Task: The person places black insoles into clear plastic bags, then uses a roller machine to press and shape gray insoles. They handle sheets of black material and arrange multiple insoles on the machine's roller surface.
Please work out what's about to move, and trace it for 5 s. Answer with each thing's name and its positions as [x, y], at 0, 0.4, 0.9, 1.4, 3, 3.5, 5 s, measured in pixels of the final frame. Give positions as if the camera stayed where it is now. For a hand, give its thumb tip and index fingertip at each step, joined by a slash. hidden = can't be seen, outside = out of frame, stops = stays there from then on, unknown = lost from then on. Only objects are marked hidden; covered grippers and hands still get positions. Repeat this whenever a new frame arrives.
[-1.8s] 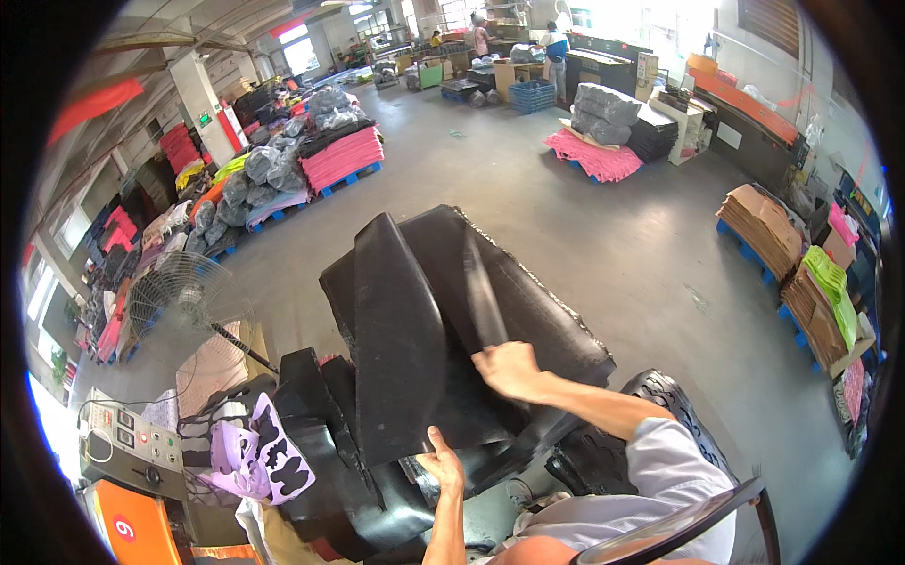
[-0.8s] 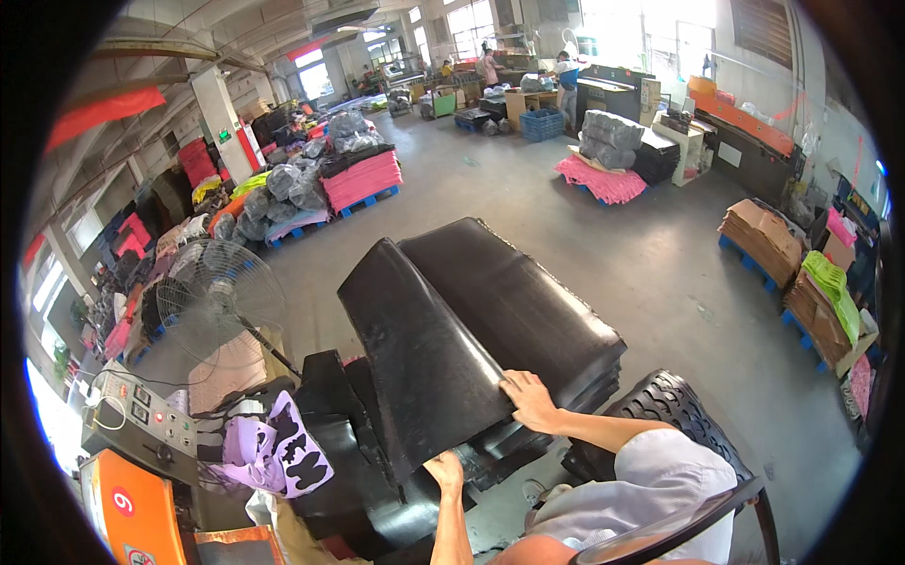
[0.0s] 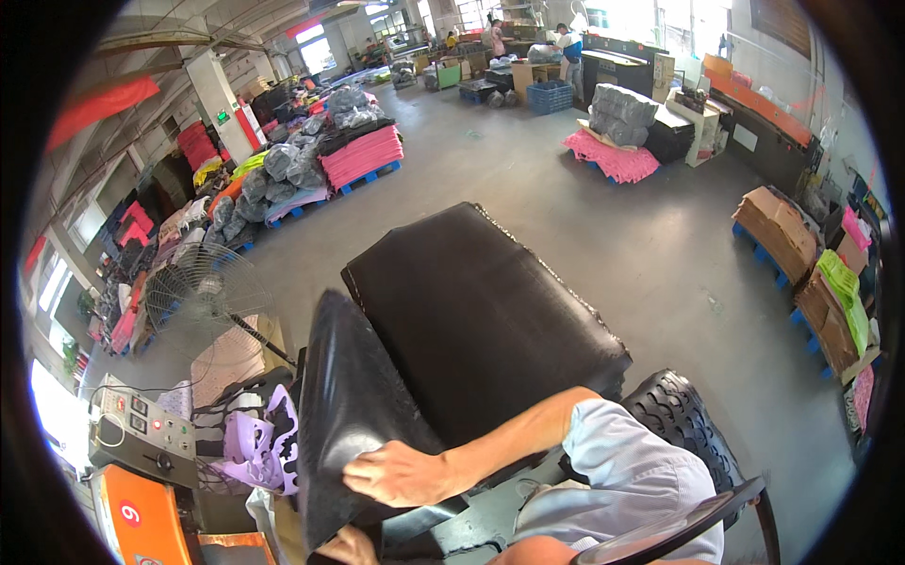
black rubber sheet: [353, 417] [358, 564] outside [421, 543] outside outside outside
left hand: [323, 512]/[311, 512] outside outside outside outside outside outside
right hand: [373, 494]/[358, 479] [292, 540]/[298, 523] [285, 527]/[298, 516] [333, 467]/[351, 456] outside outside outside

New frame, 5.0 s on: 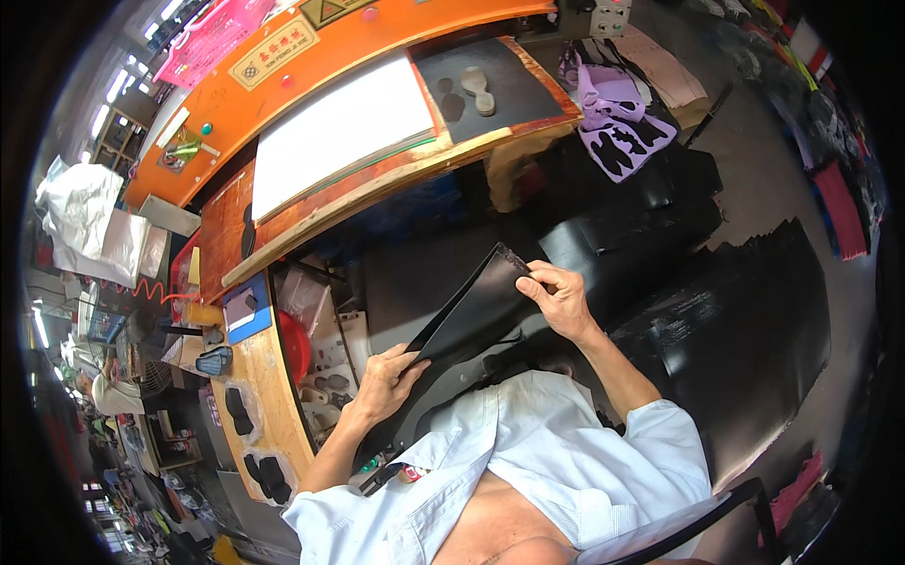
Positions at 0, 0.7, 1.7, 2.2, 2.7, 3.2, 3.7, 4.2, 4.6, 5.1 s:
black rubber sheet: [470, 318] [361, 261] [340, 166] [314, 146] [312, 146] [313, 126] [306, 120] [305, 129] stops
left hand: [424, 365]/[423, 357] [351, 318]/[351, 303] [283, 227]/[277, 231] [265, 222]/[269, 231] [263, 219]/[266, 229] [263, 183]/[267, 191] [260, 183]/[266, 186] [306, 162]/[314, 168] [304, 162]/[321, 166] [315, 170]/[323, 177]
right hand: [518, 284]/[520, 287] [423, 240]/[422, 226] [453, 183]/[458, 182] [446, 128]/[459, 129] [425, 120]/[440, 127] [406, 82]/[420, 84] [384, 91]/[389, 79] [342, 142]/[335, 137] [346, 146]/[339, 141] [341, 157]/[334, 152]

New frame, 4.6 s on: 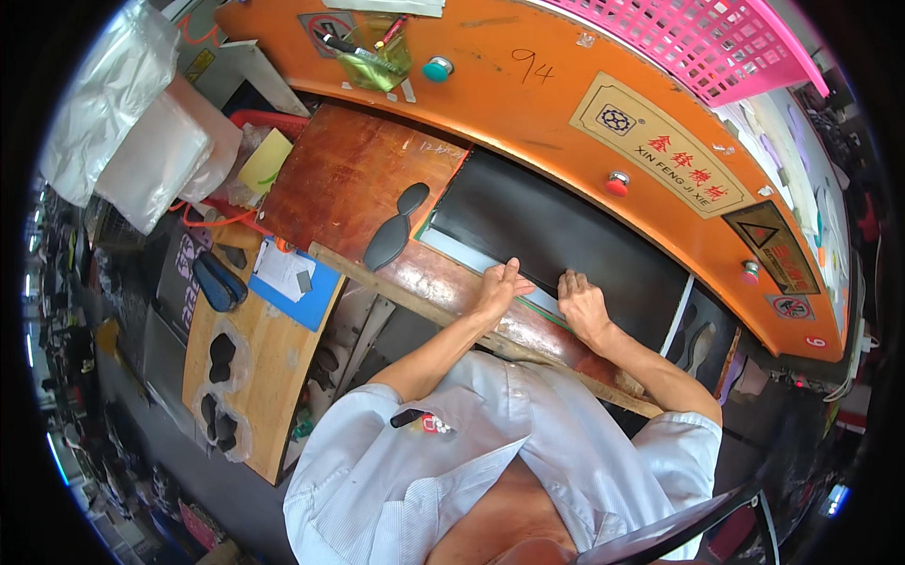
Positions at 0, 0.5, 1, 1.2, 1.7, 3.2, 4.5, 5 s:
black rubber sheet: [563, 247] [559, 255] [518, 247] [481, 239] [410, 228] stops
left hand: [515, 256]/[523, 276] [515, 275]/[514, 293] [380, 305]/[386, 299] [292, 317]/[287, 312] [283, 315]/[269, 314] stops
right hand: [567, 298]/[567, 278] [554, 314]/[553, 295] [510, 290]/[509, 284] [448, 261]/[447, 255] [319, 172]/[320, 160] [296, 203]/[290, 197] [308, 160]/[305, 150] [324, 160]/[325, 158]

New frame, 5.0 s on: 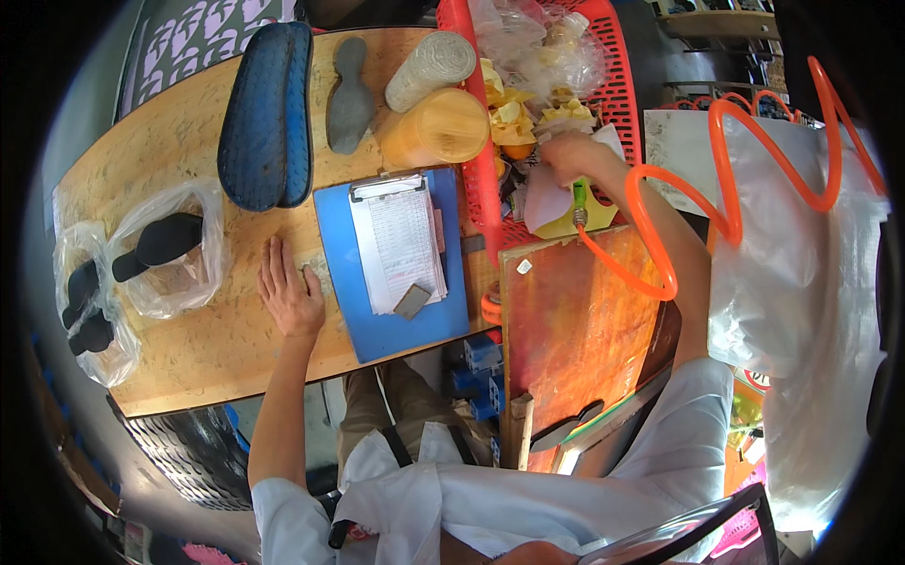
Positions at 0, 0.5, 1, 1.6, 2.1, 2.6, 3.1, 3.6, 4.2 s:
small yellow wrapper: hidden hidden hidden hidden hidden [589, 345] [449, 431] [377, 396] [409, 427]
left hand: [305, 268]/[283, 240] [302, 267]/[282, 239] [300, 266]/[280, 238] [299, 268]/[277, 239] [300, 266]/[279, 238] [306, 270]/[293, 247] [445, 422]/[451, 410] [367, 388]/[379, 380] [392, 399]/[399, 398]
right hand: [564, 184]/[557, 171] [504, 178]/[511, 166] [484, 146]/[485, 141] [481, 149]/[484, 144] [489, 139]/[496, 134] [576, 369]/[581, 365] [462, 451]/[449, 443] [452, 480]/[454, 475] [438, 451]/[430, 457]

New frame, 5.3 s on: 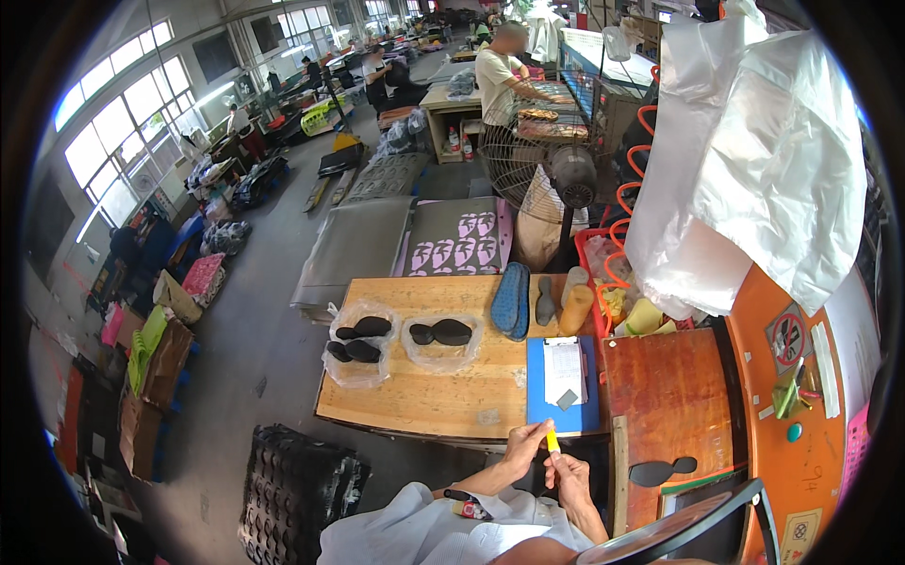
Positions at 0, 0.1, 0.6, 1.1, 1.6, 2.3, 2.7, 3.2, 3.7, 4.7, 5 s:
small yellow wrapper: [553, 442] [551, 440] [555, 436] [543, 429] [537, 435] [542, 436] [547, 430] [562, 431] stops
right hand: [552, 455]/[543, 466] [553, 452]/[545, 459] [550, 451]/[544, 454] [550, 448]/[550, 448] [543, 445]/[543, 448] [540, 443]/[541, 447] [557, 429]/[550, 434] [572, 430]/[566, 429] [571, 436]/[566, 433] [561, 435]/[568, 428] [557, 436]/[564, 429]

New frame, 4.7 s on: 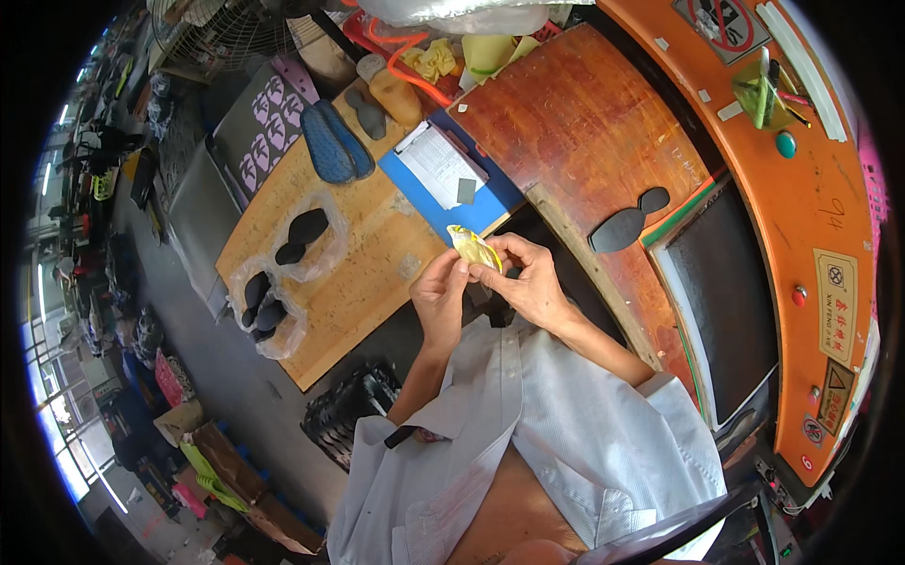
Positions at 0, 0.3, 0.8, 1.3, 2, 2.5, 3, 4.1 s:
left hand: [462, 261]/[463, 246] [460, 265]/[463, 254] [460, 264]/[466, 255] [460, 265]/[467, 254] [472, 274]/[475, 264] [470, 276]/[466, 257] [473, 279]/[469, 260] [460, 266]/[472, 242]
right hand: [475, 270]/[479, 252] [472, 272]/[476, 254] [477, 271]/[476, 259] [481, 265]/[480, 252] [490, 269]/[491, 258] [485, 276]/[488, 262] [487, 269]/[489, 267] [509, 265]/[507, 264]

